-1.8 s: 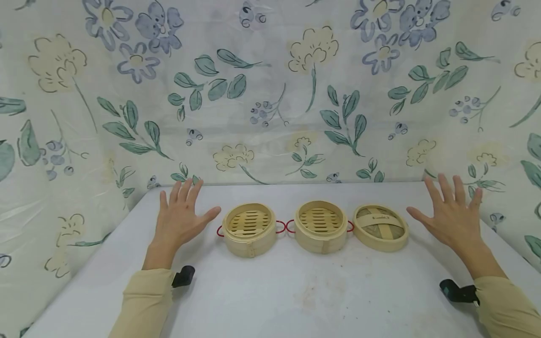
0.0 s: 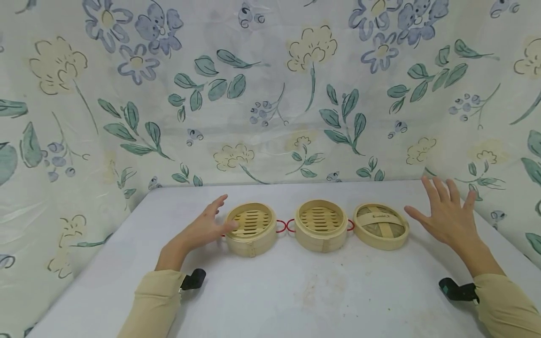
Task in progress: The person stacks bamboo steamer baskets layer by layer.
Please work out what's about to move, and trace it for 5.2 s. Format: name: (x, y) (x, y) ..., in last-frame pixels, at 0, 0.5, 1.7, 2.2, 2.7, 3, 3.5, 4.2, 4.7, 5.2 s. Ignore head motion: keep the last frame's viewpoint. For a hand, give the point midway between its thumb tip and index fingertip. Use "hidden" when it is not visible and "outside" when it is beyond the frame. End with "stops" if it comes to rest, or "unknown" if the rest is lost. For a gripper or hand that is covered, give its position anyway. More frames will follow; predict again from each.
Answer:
left hand: (220, 207) (227, 213) (231, 216) stops
right hand: (398, 192) (395, 192) (381, 199) (368, 202) (355, 204) (347, 209) (330, 216) (315, 223) stops

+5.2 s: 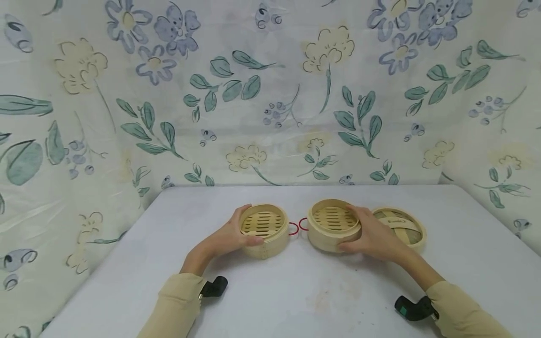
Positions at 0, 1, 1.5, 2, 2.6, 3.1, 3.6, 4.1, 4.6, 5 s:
bamboo steamer basket with red handles: (334, 225) (320, 213) (304, 214) (293, 211) (274, 210) (265, 211) (263, 211) stops
right hand: (326, 224) (313, 211) (298, 212) (287, 209) (268, 208) (259, 209) (256, 209) stops

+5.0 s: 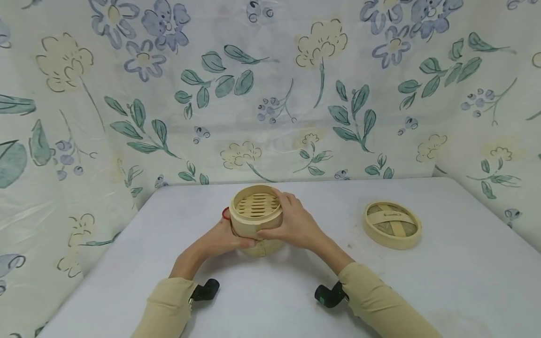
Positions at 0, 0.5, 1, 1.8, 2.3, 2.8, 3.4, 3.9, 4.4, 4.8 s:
right hand: (251, 209) (252, 210) (255, 209) (277, 209) (301, 206) (340, 196) (364, 213) (370, 217) (373, 219) (376, 221)

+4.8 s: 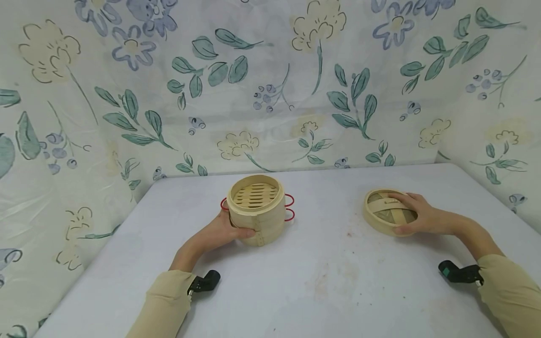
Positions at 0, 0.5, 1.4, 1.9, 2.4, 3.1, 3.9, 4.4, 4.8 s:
woven bamboo steamer lid: (391, 211) (391, 210) (390, 209) (390, 204) (383, 199) (375, 195) (357, 196) (341, 194) (338, 191)
right hand: (376, 211) (376, 211) (374, 206) (374, 200) (369, 195) (358, 190) (342, 192) (326, 190) (323, 186)

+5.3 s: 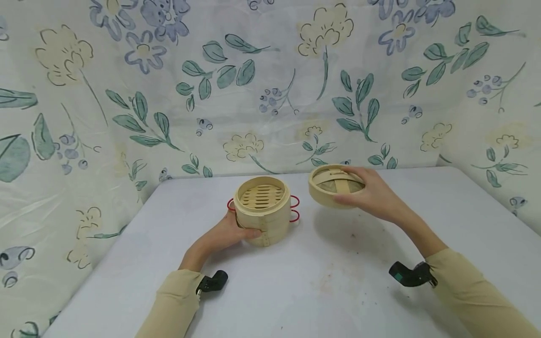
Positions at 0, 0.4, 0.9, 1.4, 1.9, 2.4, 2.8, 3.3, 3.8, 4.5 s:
woven bamboo steamer lid: (337, 186) (326, 183) (313, 178) (291, 176) (271, 174) (256, 183) (255, 188) stops
right hand: (322, 182) (311, 179) (298, 175) (276, 171) (257, 170) (242, 179) (242, 185) (243, 188) (243, 188) (251, 191)

